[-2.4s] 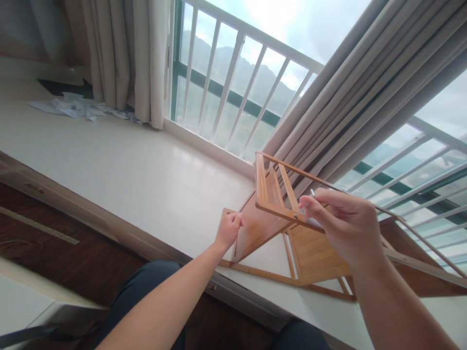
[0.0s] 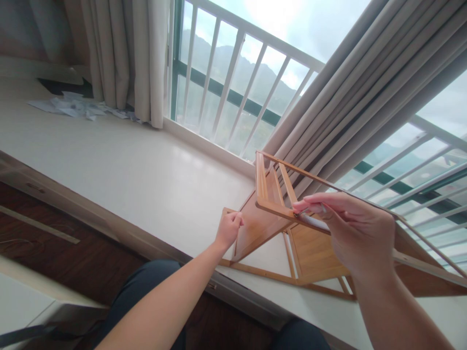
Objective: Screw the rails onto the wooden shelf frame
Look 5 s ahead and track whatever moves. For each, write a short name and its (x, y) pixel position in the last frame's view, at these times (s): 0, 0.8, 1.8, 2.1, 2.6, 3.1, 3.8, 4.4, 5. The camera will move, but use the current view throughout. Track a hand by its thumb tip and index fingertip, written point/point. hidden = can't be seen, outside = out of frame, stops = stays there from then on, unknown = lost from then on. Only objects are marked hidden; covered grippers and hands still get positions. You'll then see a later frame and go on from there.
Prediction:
right hand: (311, 199)/(305, 202) (314, 200)/(309, 201) (308, 206)/(297, 208) (315, 214)/(299, 199) (326, 213)/(302, 198) (319, 212)/(299, 204) (313, 205)/(302, 208) (312, 195)/(309, 215) (316, 195)/(329, 222)

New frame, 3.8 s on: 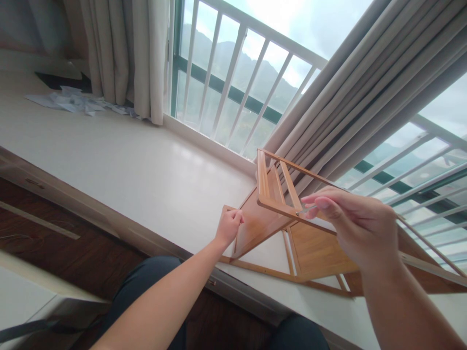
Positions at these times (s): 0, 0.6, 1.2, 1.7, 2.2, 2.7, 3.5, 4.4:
silver hex key: (308, 209) (309, 210) (308, 207) (310, 206) (313, 200) (312, 204) (305, 209) (308, 208)
right hand: (315, 202)/(304, 206) (314, 193)/(310, 212) (318, 193)/(330, 220) (313, 189)/(319, 209) (322, 190)/(321, 196) (321, 197)/(309, 198) (321, 207)/(303, 208) (312, 201)/(306, 207)

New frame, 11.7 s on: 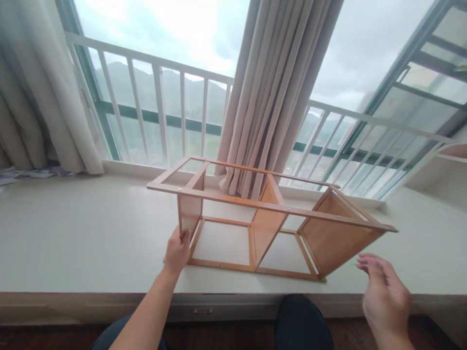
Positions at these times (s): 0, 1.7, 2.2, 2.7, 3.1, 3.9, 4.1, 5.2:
wooden three-tier shelf frame: (264, 222) (244, 202) stops
silver hex key: (360, 259) hidden hidden hidden (226, 318) (246, 296) (248, 296) (254, 294)
small metal screw: hidden hidden hidden (134, 268) (248, 179) (303, 196) (305, 197) hidden

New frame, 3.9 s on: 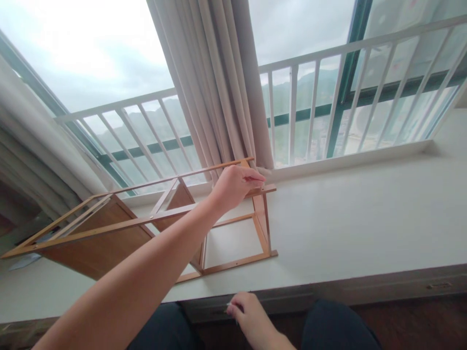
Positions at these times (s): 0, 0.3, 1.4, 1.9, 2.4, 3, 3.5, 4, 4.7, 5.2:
wooden three-tier shelf frame: (175, 216) (175, 216) (175, 216) (175, 216) (175, 216) (175, 216) (175, 216) (181, 225) (167, 227) (141, 232)
small metal screw: (262, 186) (264, 186) hidden hidden hidden hidden hidden (207, 213) stops
left hand: (262, 184)/(265, 183) (267, 185)/(268, 187) (265, 183)/(268, 186) (266, 195)/(272, 187) (261, 193)/(272, 187) (260, 193)/(269, 188) (265, 202)/(270, 195) (275, 213)/(260, 232) (247, 225)/(240, 239) (209, 245)/(207, 253)
right hand: (229, 310)/(227, 316) (230, 311)/(228, 317) (232, 308)/(230, 317) (231, 308)/(229, 318) (232, 310)/(230, 318) (232, 310)/(229, 316) (231, 311)/(229, 318) (232, 315)/(230, 323) (235, 318)/(233, 324) (233, 304)/(225, 314)

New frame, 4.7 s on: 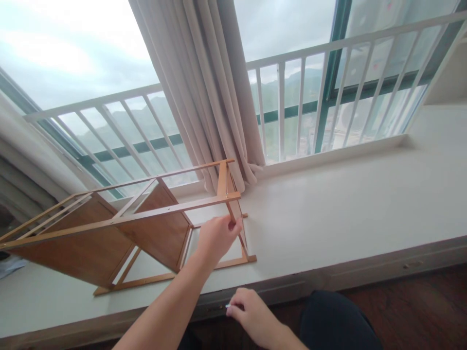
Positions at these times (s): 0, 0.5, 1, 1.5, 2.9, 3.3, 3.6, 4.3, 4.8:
wooden three-tier shelf frame: (155, 226) (126, 232) (119, 229) (128, 222) (116, 232) (109, 236) (107, 238) stops
silver hex key: (229, 306) (225, 305) (203, 201) (189, 195) (184, 204) stops
small metal screw: (227, 195) (227, 195) (227, 195) (216, 209) (220, 205) (220, 203) stops
left hand: (238, 219)/(231, 234) (200, 240)/(198, 249) (198, 235)/(194, 210) stops
right hand: (229, 312)/(228, 318) (225, 296)/(217, 307) (211, 193)/(199, 189) (194, 192)/(179, 187) (184, 197)/(178, 199) (180, 199)/(178, 201) (176, 198)/(182, 203) (184, 192)/(194, 203) (182, 186)/(192, 198)

